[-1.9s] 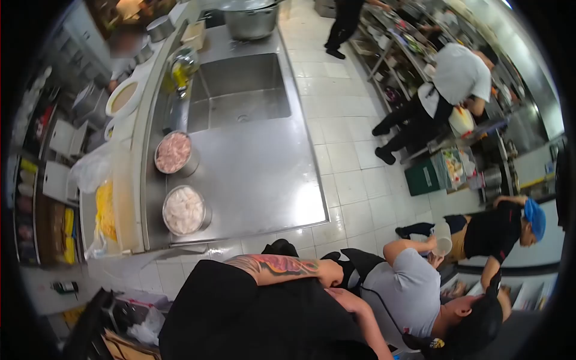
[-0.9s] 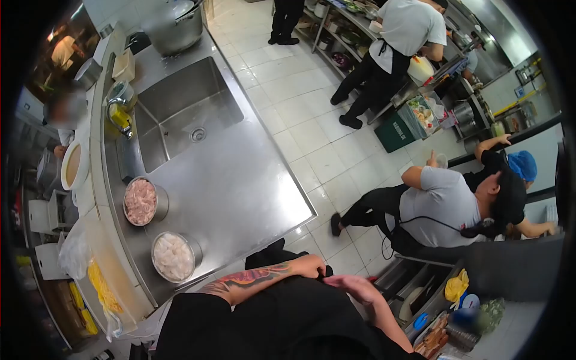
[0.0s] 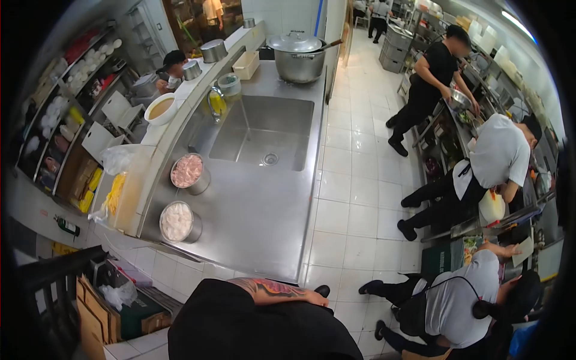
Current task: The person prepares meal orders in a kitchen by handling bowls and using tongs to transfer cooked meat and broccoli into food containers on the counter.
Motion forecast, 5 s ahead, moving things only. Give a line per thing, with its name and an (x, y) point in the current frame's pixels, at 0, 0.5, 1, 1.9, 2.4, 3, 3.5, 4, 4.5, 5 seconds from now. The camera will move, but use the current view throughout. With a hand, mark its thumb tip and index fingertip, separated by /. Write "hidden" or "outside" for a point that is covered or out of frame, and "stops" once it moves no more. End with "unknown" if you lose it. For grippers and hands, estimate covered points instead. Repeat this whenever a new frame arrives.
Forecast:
left hand: (321, 310)/(323, 306) (348, 289)/(346, 288) (372, 224)/(371, 229) (335, 184)/(328, 190) (347, 122)/(345, 124) (358, 107)/(357, 109) (367, 88)/(367, 90) (398, 102)/(396, 103) (422, 108)/(420, 110) (433, 90)/(433, 91)
right hand: (341, 317)/(335, 320) (373, 301)/(368, 304) (393, 260)/(388, 268) (404, 167)/(405, 176) (409, 129)/(408, 136) (406, 101)/(407, 106) (416, 126)/(415, 131) (444, 140)/(447, 146) (477, 153)/(475, 156) (478, 152)/(476, 153)

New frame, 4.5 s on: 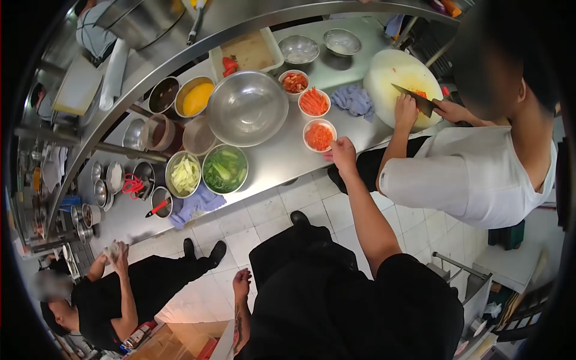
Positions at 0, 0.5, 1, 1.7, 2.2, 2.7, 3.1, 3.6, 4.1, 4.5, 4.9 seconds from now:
white paper cup of diced carrots: (319, 136) (325, 138) (326, 137) (347, 122) stops
white paper cup of carrot strips: (313, 103) (313, 103) (313, 103) (313, 103) (314, 102) (329, 96) stops
white paper cup of chopped tomatoes: (294, 83) (294, 83) (294, 83) (294, 83) (294, 83) (294, 83) (294, 83) (294, 83) (294, 83) (295, 85) (302, 68)
left hand: (247, 269)/(248, 267) (161, 238)/(159, 233) (218, 250)/(220, 251) (117, 242)/(115, 238) (129, 235)/(129, 229) (119, 231)/(117, 225) (120, 232)/(118, 226) (120, 233)/(116, 228) (127, 262)/(125, 258) (164, 280)/(169, 276) (27, 174)/(28, 159)
right hand: (330, 138)/(333, 141) (339, 143)/(339, 147) (336, 140)/(339, 146) (346, 139)/(345, 141) (322, 111)/(312, 116) (324, 102)/(320, 102) (300, 88)/(303, 93) (306, 101)/(312, 98) (329, 137)/(344, 121) (297, 87)/(300, 92) (308, 75)/(310, 78)

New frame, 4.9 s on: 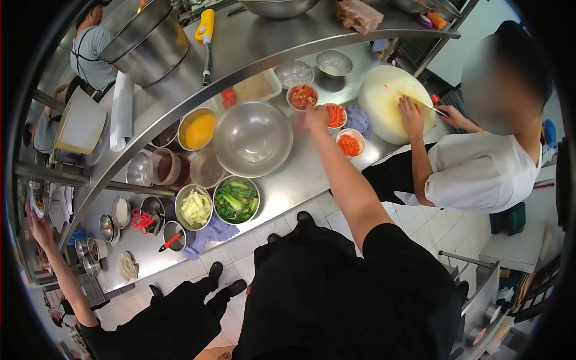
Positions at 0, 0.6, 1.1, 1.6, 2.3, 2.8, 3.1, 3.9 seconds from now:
white paper cup of chopped tomatoes: (301, 96) (334, 109) stops
left hand: (31, 212)/(31, 196) (249, 271)/(251, 269) (261, 276)/(261, 275) (271, 267)/(271, 269) (256, 256)/(257, 254) (237, 279)/(240, 279) (211, 291)/(215, 289) (202, 274)/(205, 272)
right hand: (309, 103)/(310, 106) (345, 114)/(341, 117) (330, 144)/(327, 156) (303, 268)/(305, 266) (244, 354)/(224, 347) (214, 358)/(216, 359) (193, 359)/outside (188, 295)/(189, 291)

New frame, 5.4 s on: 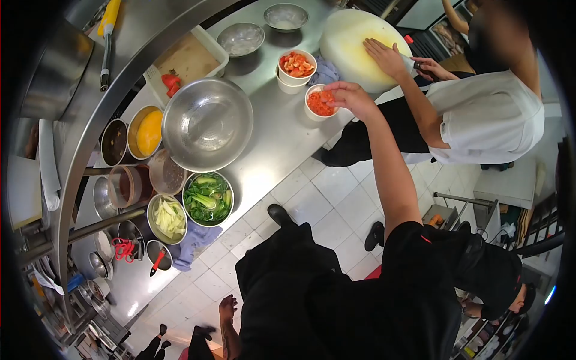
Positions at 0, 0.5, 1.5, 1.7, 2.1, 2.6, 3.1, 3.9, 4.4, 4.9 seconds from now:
left hand: (230, 295)/(232, 292) (228, 289)/(229, 286) (227, 287)/(228, 284) (235, 288)/(236, 285) (234, 287)/(236, 285) (241, 289)/(242, 288) (237, 284)/(238, 284) (243, 291)/(243, 291) (240, 300)/(236, 296) (214, 313)/(215, 310)
right hand: (334, 89)/(328, 87) (330, 88)/(327, 91) (350, 117)/(342, 118) (333, 188)/(329, 180) (318, 214)/(311, 210) (293, 218)/(285, 209) (284, 229)/(276, 225) (275, 242)/(265, 238) (209, 268)/(197, 260) (199, 265)/(192, 250)

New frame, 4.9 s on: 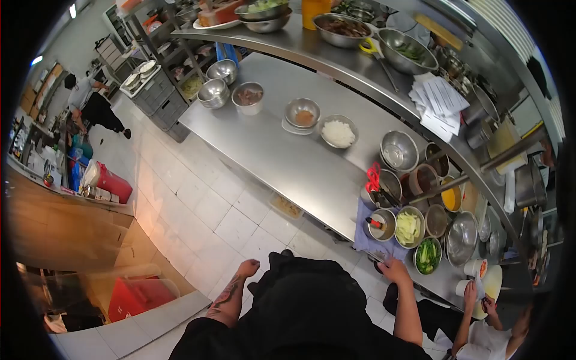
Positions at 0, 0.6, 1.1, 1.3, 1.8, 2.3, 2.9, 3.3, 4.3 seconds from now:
left hand: (260, 262)/(258, 261) (268, 237)/(267, 236) (255, 222)/(256, 221) (252, 213)/(252, 214) (245, 241)/(244, 241) (251, 231)/(251, 231) (231, 243)/(229, 241) (212, 202)/(212, 202) (230, 133)/(236, 127)
right hand: (378, 262)/(385, 252) (307, 226)/(305, 214) (298, 215)/(308, 206) (296, 215)/(306, 206) (304, 221)/(312, 214) (306, 229)/(314, 220) (299, 230)/(309, 221) (285, 238)/(297, 234) (271, 248)/(279, 244)

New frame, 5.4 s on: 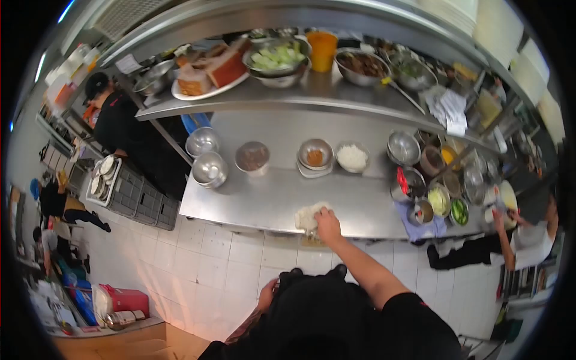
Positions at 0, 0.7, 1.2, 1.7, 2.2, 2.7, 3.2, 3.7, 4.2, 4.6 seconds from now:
crumpled white cloth: (311, 217) (324, 204) (322, 193) stops
steel bowl with perforated bottom: (403, 148) (403, 148) (403, 148) (403, 148) (403, 148) (403, 148) (403, 150) (403, 146) (302, 202) (257, 203)
left hand: (276, 286)/(276, 276) (321, 233)/(325, 214) (322, 232)/(323, 210) (323, 230)/(324, 210) (328, 223)/(327, 206) (336, 219)/(332, 207) (396, 151)/(390, 155) (395, 149)/(393, 149) (293, 220)/(291, 217) (254, 221)/(255, 221)
right hand: (320, 222)/(317, 217) (359, 263)/(358, 265) (375, 235)/(373, 238) (372, 238)/(368, 240) (381, 228)/(379, 228) (384, 225)/(382, 225) (385, 228)/(383, 228) (383, 228)/(382, 227) (379, 241)/(376, 244) (364, 262)/(365, 267)

